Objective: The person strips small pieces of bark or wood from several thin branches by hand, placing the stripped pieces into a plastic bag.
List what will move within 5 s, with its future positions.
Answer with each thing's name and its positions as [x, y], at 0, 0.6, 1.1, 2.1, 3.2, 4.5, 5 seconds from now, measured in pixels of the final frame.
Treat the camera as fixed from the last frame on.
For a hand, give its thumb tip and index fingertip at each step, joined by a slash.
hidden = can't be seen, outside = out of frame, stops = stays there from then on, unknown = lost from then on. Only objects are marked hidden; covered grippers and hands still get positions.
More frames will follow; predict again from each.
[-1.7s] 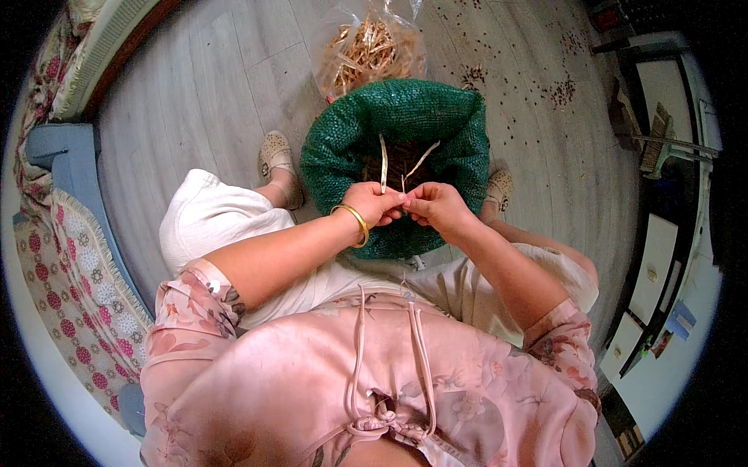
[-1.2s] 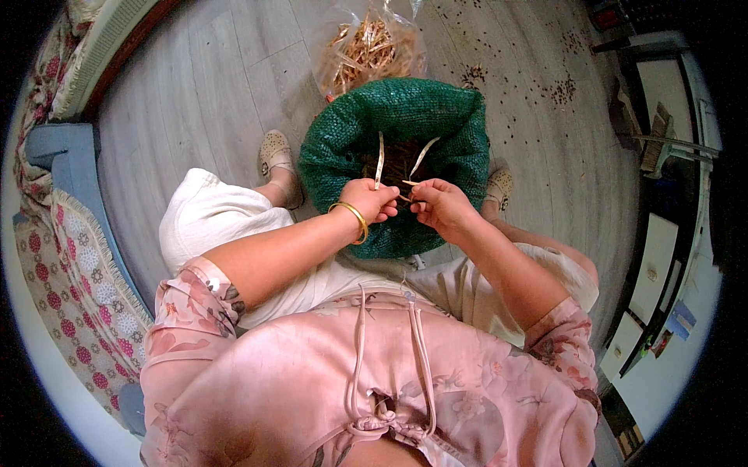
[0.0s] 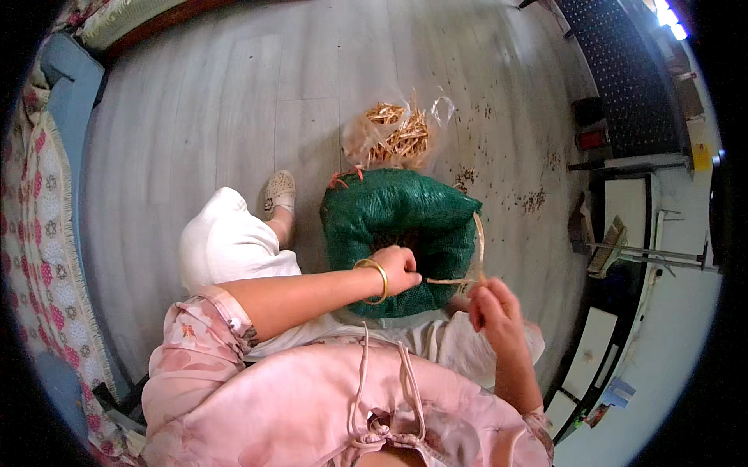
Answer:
thin tan pod-like twig: [475, 276] [421, 123] hidden hidden hidden hidden hidden
thin tan pod-like twig: hidden hidden hidden [424, 255] [390, 292] [378, 293] [379, 278]
left hand: [417, 285]/[407, 275] [420, 253]/[413, 240] [399, 244]/[392, 229] [400, 236]/[395, 224] [409, 274]/[404, 276] [399, 273]/[394, 275] [399, 258]/[395, 266]
right hand: [479, 287]/[470, 296] [420, 124]/[416, 131] [438, 193]/[430, 198] [446, 271]/[448, 273] [417, 265]/[411, 264] [406, 271]/[405, 273] [406, 266]/[406, 269]

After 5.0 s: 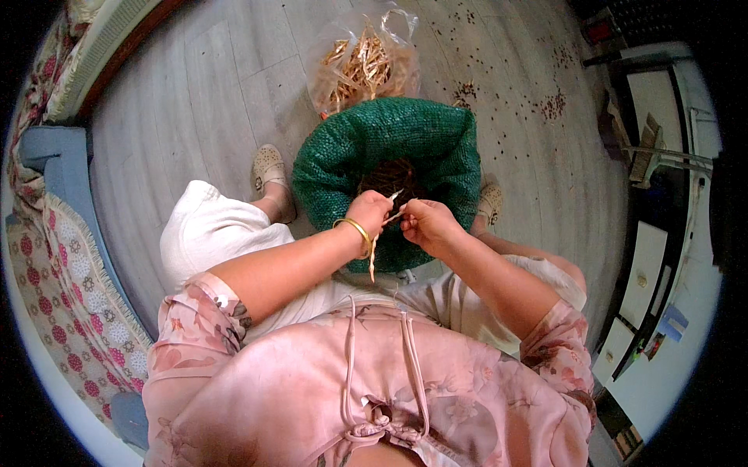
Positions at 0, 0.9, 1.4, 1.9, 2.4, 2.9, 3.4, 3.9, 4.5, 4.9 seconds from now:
thin tan pod-like twig: [378, 230] [395, 221] [397, 216] [403, 201] [407, 199] [402, 201] [400, 203] [404, 207] [406, 202] [402, 199]
right hand: [405, 209]/[406, 213] [393, 217]/[394, 221] [399, 205]/[400, 209] [409, 192]/[408, 195] [412, 186]/[408, 189] [409, 190]/[403, 194] [402, 202]/[401, 205] [405, 205]/[409, 208] [409, 200]/[411, 204] [403, 201]/[403, 204]

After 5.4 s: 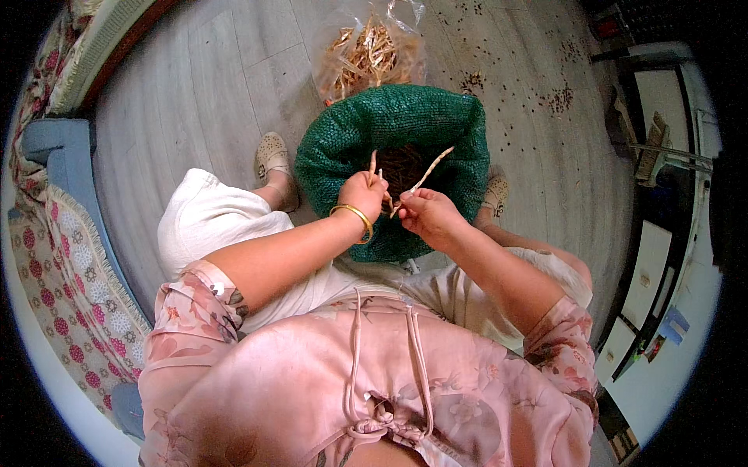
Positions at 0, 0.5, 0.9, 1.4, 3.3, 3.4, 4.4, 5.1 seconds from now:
thin tan pod-like twig: [411, 191] [415, 187] [410, 192] [413, 197] [390, 43] [388, 45] hidden hidden
left hand: [385, 180]/[381, 185] [386, 180]/[383, 185] [393, 184]/[393, 190] [391, 190]/[391, 194] [405, 191]/[387, 169] [403, 190]/[386, 169] [386, 156]/[376, 139] [410, 204]/[408, 213]
right hand: [404, 193]/[403, 197] [413, 186]/[413, 193] [404, 197]/[400, 194] [405, 202]/[404, 199] [398, 49]/[405, 40] [395, 56]/[404, 42] [407, 182]/[405, 177] [420, 181]/[411, 186]

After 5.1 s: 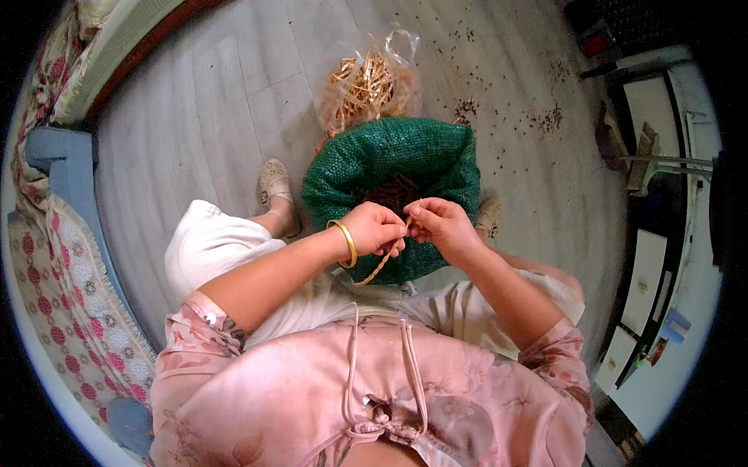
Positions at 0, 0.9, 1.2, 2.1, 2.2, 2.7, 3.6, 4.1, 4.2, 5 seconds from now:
thin curved tan pod-like twig: [390, 250] [386, 249] [385, 253] [390, 249] [395, 249] [396, 237] [400, 239] [397, 228] stops
left hand: [407, 230]/[405, 238] [403, 225]/[400, 232] [404, 228]/[398, 234] [396, 215]/[395, 220] [393, 211]/[393, 217] [396, 203]/[397, 211] [407, 219]/[403, 224] [398, 208]/[393, 217] [398, 205]/[391, 215] [404, 202]/[400, 205]
right hand: [416, 208]/[408, 213] [408, 215]/[405, 221] [408, 217]/[409, 222] [405, 218]/[407, 221] [409, 216]/[411, 220] [395, 224]/[393, 227] [401, 225]/[397, 231] [402, 215]/[402, 224] stops

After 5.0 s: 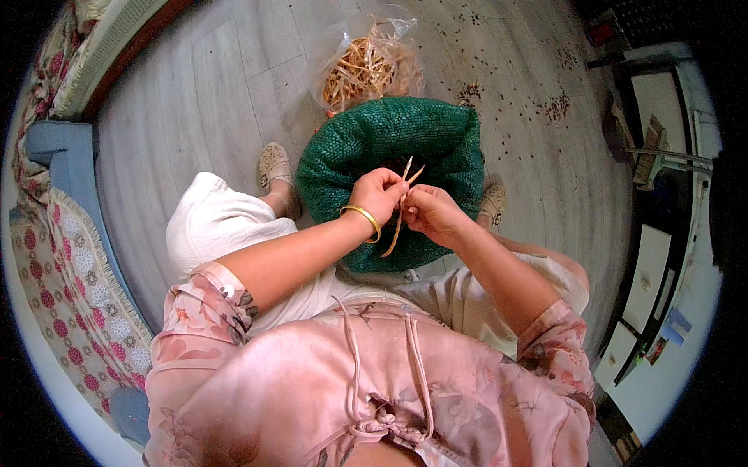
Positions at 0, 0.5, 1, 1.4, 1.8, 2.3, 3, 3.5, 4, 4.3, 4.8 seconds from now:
thin curved tan pod-like twig: [402, 210] [406, 207] [415, 197] [411, 198] [407, 200] [408, 203] [401, 199] [402, 199] [397, 198] [402, 199] [404, 202]
left hand: [405, 184]/[401, 187] [400, 181]/[397, 185] [412, 199]/[414, 205] [413, 205]/[413, 208] [408, 211]/[403, 215] [410, 215]/[404, 219] [401, 198]/[398, 203] [404, 197]/[401, 200] [399, 190]/[397, 194] [403, 192]/[399, 196] [408, 205]/[400, 205]
right hand: [403, 199]/[406, 202] [403, 194]/[405, 187] [418, 178]/[415, 172] [416, 180]/[410, 178] [411, 201]/[412, 205] [412, 205]/[416, 208] [409, 201]/[413, 207] [400, 211]/[405, 213] [395, 216]/[399, 216] [400, 213]/[402, 218] [398, 222]/[395, 222]

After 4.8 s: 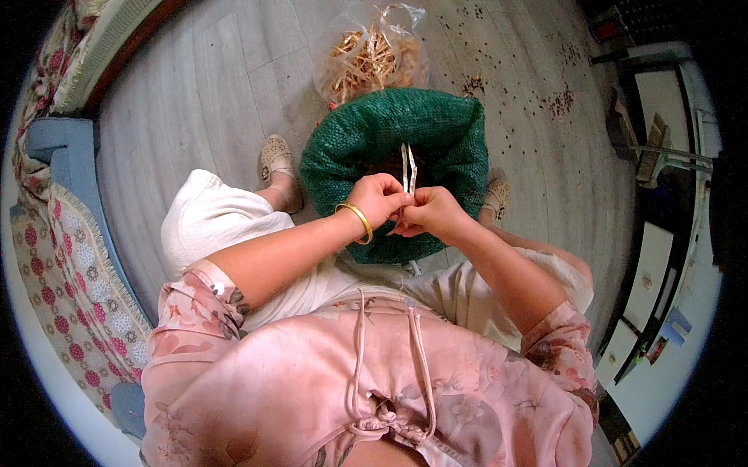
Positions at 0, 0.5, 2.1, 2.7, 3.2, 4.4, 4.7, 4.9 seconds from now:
thin curved tan pod-like twig: [408, 195] [409, 198] [415, 195] [409, 192] [445, 143] hidden hidden hidden
left hand: [412, 198]/[404, 198] [391, 176]/[389, 179] [397, 179]/[398, 188] [402, 203]/[401, 201] [421, 193]/[416, 178] [420, 201]/[415, 197] [389, 276]/[385, 263] [396, 266]/[394, 250]
right hand: [402, 215]/[399, 216] [425, 188]/[425, 189] [439, 175]/[438, 176] [409, 199]/[403, 203] [442, 146]/[432, 154] [411, 52]/[406, 55] [406, 195]/[404, 193] [420, 167]/[419, 153]

